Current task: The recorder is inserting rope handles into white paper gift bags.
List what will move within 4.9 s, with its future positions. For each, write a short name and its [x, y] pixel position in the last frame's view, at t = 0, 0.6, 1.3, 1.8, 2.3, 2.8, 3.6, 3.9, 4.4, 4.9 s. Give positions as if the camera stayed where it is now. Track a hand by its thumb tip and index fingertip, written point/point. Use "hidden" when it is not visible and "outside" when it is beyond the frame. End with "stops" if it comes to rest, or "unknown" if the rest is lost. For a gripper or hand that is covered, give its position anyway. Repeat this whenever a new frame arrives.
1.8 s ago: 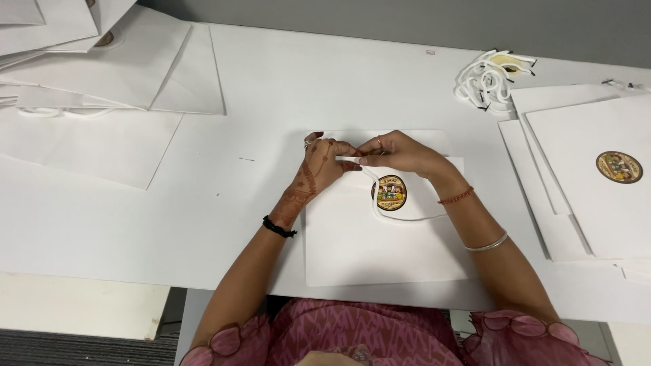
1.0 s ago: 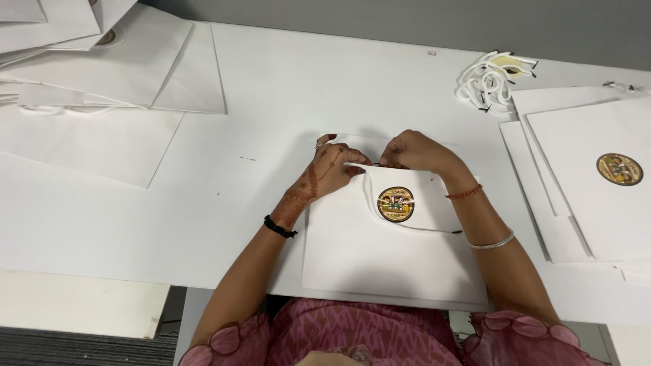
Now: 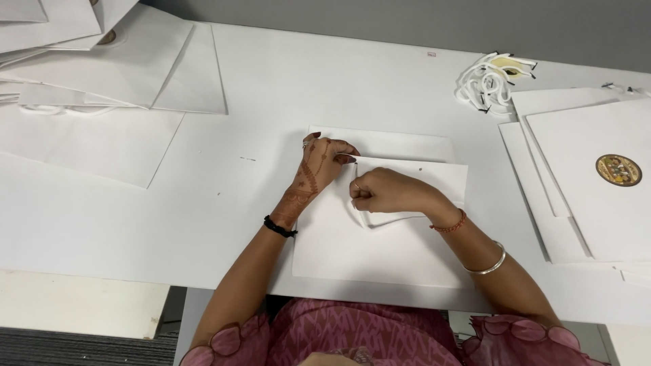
white paper gift bag with round logo: [380, 213] [373, 201] [373, 200] [372, 198] [372, 201] [371, 201] [374, 198] [374, 198] [372, 189] [371, 183]
white rope handle with black tips: [370, 226] [389, 161] [416, 164] [382, 189] [371, 198] [369, 202] [369, 202] [370, 201] [378, 191] [389, 177]
left hand: [346, 157]/[353, 155] [335, 146]/[339, 148] [330, 151]/[338, 148] [390, 166]/[376, 146] [387, 167]/[372, 155] [386, 166]/[373, 153] [388, 167]/[384, 153] [388, 165]/[384, 152] [390, 162]/[390, 154] [393, 159]/[400, 154]
right hand: [356, 204]/[365, 205] [463, 176]/[443, 170] [520, 171]/[503, 158] [419, 141]/[408, 135] [409, 152]/[406, 143] [404, 156]/[407, 150] [402, 163]/[408, 153] [406, 160]/[405, 153] [404, 160]/[401, 152] [409, 163]/[407, 157]

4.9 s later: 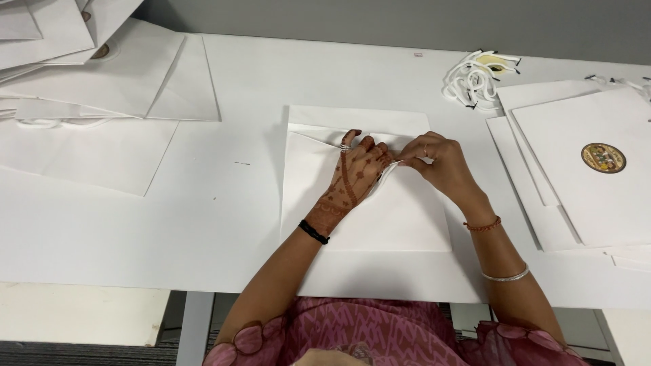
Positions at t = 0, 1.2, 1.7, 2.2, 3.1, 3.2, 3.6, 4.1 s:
white paper gift bag with round logo: [364, 185] [361, 191] [362, 190] [358, 187] [357, 160] [355, 156] [367, 96] [362, 85]
white rope handle with black tips: [381, 178] [375, 194] [380, 199] [374, 182] [389, 184] [387, 184] [381, 160] [359, 169]
left hand: [385, 160]/[391, 155] [384, 167]/[383, 156] [380, 159]/[374, 153] [375, 157]/[370, 151] [380, 164]/[384, 165] [377, 163]/[381, 165] [376, 128]/[364, 99] [295, 85]/[284, 79]
right hand: [400, 164]/[398, 158] [403, 155]/[417, 171] [406, 176]/[408, 181] [427, 133]/[428, 136] [423, 150]/[424, 134] [421, 150]/[429, 142] [434, 106]/[435, 105] [428, 106]/[433, 110]

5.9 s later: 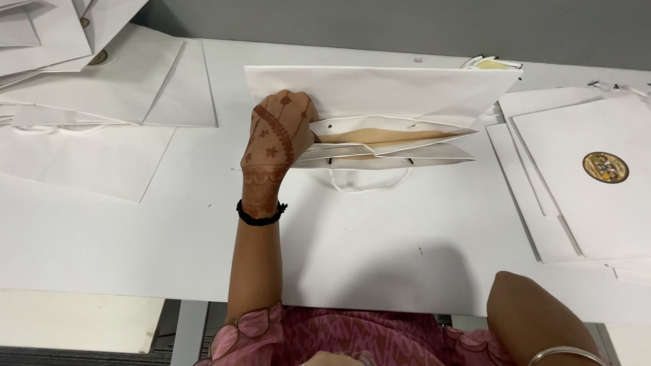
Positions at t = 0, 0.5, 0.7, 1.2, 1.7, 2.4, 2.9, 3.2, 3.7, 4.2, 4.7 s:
white paper gift bag with round logo: [374, 124] [374, 125] [373, 125] [369, 123] [373, 119] [382, 109] [385, 109] [391, 111] [396, 116] [396, 114] [398, 120]
white rope handle with black tips: [366, 190] [366, 194] [365, 194] [364, 197] [364, 192] [375, 184] [384, 184] [385, 186] [386, 191] stops
white rope handle with black tips: hidden hidden hidden hidden hidden [562, 119] [363, 175] [357, 180] [362, 184] [374, 184] [372, 184]
left hand: [312, 132]/[308, 123] [307, 135]/[308, 128] [307, 137]/[307, 129] [309, 137]/[301, 128] [308, 138]/[303, 125] [315, 125]/[312, 116] [324, 134]/[318, 123] [329, 133]/[322, 122] [340, 140]/[333, 126] [341, 139]/[339, 119] [343, 145]/[341, 138]

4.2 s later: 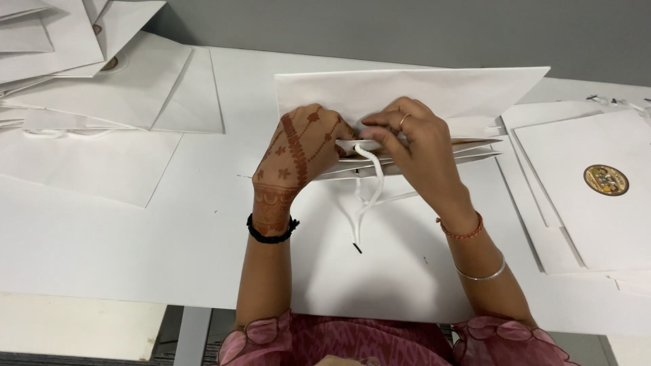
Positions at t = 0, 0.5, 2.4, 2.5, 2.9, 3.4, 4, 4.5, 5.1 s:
white paper gift bag with round logo: [399, 124] [401, 130] [393, 127] [395, 124] [398, 125] [396, 127] [393, 116] stops
white rope handle with black tips: [393, 199] [392, 202] [386, 203] [387, 201] [386, 203] [383, 203] [383, 192] [383, 186] [381, 185]
white rope handle with black tips: [376, 193] [374, 193] hidden [483, 155] [423, 177] [417, 180] [404, 172] stops
left hand: [343, 148]/[342, 128] [346, 154]/[344, 147] [333, 147]/[331, 132] [334, 144]/[333, 131] [332, 141]/[337, 130] [329, 141]/[337, 134] [328, 132]/[332, 126] [331, 131]/[335, 126] [330, 121]/[335, 117]
right hand: [362, 136]/[365, 122] [371, 147]/[373, 150] unknown

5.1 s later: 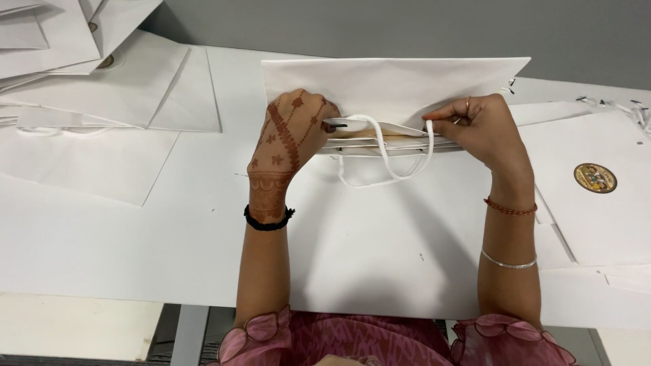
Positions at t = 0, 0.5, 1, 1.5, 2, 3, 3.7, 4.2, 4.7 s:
white paper gift bag with round logo: [389, 112] [386, 112] [387, 112] [386, 104] [383, 103] [383, 102] [379, 93] [380, 93] [381, 87]
white rope handle with black tips: [376, 184] [371, 186] [374, 186] [376, 183] [375, 180] [376, 182] [373, 173] [366, 164] [366, 195]
white rope handle with black tips: [397, 176] [388, 179] [391, 177] [394, 167] [396, 162] [394, 158] [400, 140] [395, 166] [374, 196]
left hand: [325, 121]/[331, 117] [323, 118]/[328, 114] [321, 118]/[328, 116] [323, 116]/[330, 116] [321, 115]/[329, 115] [321, 117]/[326, 113] [313, 111]/[321, 106] [316, 110]/[320, 110] [324, 103]/[316, 107]
right hand: [435, 125]/[430, 118] [426, 133]/[418, 129] [430, 137]/[416, 130] [421, 117]/[435, 98] [426, 116]/[432, 114] [425, 119]/[427, 107] [445, 101]/[437, 106] [403, 172]/[405, 163] [366, 226]/[372, 199]

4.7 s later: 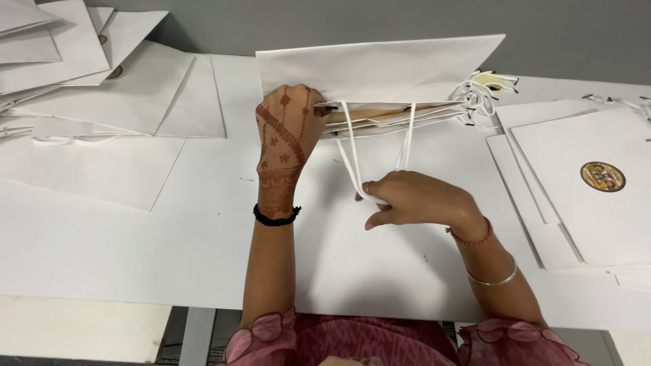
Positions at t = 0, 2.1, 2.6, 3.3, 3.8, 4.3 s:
white paper gift bag with round logo: [378, 91] [268, 38] outside hidden hidden hidden
white rope handle with black tips: [366, 198] outside hidden hidden hidden hidden
white rope handle with black tips: [374, 199] outside hidden hidden hidden hidden
white paper gift bag with round logo: [602, 186] [602, 186] [602, 186] [602, 186] [602, 186] [619, 181]
left hand: [323, 108]/[315, 112] [190, 61]/[168, 48] outside [303, 129]/[311, 128] [362, 191]/[372, 193] [358, 193]/[368, 195]

